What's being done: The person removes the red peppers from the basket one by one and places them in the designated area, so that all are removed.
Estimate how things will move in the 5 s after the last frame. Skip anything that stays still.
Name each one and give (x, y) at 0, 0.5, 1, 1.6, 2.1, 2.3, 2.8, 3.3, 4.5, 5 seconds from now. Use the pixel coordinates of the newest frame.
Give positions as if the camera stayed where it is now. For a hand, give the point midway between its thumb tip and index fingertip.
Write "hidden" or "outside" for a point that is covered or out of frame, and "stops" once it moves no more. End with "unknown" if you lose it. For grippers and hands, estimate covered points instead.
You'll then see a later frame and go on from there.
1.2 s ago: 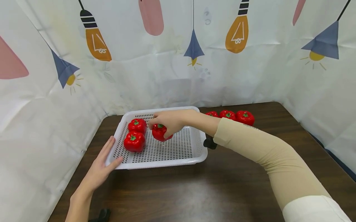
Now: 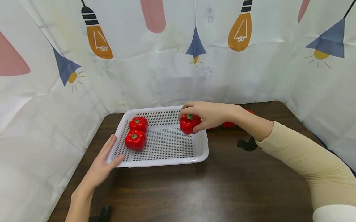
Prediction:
red bell pepper: (190, 124) (204, 119) (215, 121) (223, 130) (222, 139) (221, 139) (217, 135) stops
right hand: (182, 127) (196, 122) (207, 123) (216, 133) (215, 142) (214, 141) (212, 137) (212, 135) (179, 127) (163, 126)

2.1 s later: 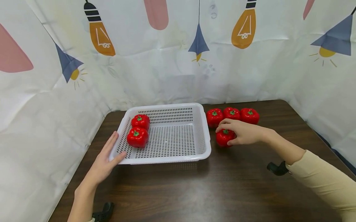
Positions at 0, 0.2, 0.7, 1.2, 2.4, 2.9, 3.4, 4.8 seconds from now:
red bell pepper: (225, 138) (224, 137) (220, 133) stops
right hand: (218, 140) (216, 140) (214, 135) (214, 133) (181, 125) (165, 124) (147, 127) (128, 142)

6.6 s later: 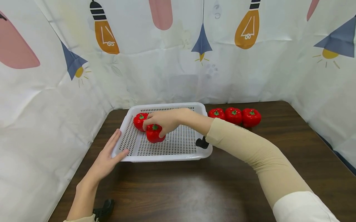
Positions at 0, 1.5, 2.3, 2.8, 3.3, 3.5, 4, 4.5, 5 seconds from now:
red bell pepper: (155, 133) (197, 125) (225, 122) (243, 125) (253, 133) (252, 137) (249, 136) (245, 132) (242, 131)
right hand: (146, 136) (191, 128) (223, 124) (240, 127) (247, 135) (246, 139) (244, 138) (241, 134) (238, 133)

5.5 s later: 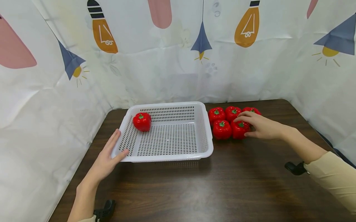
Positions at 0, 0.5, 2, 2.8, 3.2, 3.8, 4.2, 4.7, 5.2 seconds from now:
red bell pepper: (142, 121) (142, 121) (142, 121) (142, 121) (141, 123) (142, 124) (141, 125) (144, 128) (150, 131)
right hand: (236, 130) (233, 123) (166, 116) (143, 122) (136, 124) (134, 126) (131, 128) (133, 129) (140, 133)

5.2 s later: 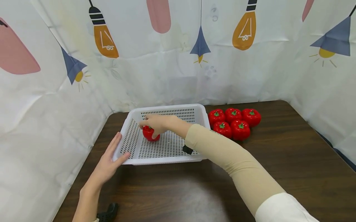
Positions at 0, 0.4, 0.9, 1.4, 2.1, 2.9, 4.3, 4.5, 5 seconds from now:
red bell pepper: (151, 133) (158, 135) (165, 135) (169, 134) (180, 129) (202, 118) (247, 117) (251, 118) (263, 122)
right hand: (141, 135) (148, 137) (155, 137) (159, 137) (172, 134) (194, 122) (242, 120) (246, 121) (258, 125)

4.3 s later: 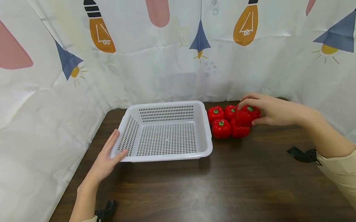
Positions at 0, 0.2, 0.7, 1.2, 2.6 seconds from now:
red bell pepper: (247, 115) (251, 116) (264, 121) (265, 127) (260, 128)
right hand: (242, 118) (246, 119) (258, 123) (260, 130) (254, 130)

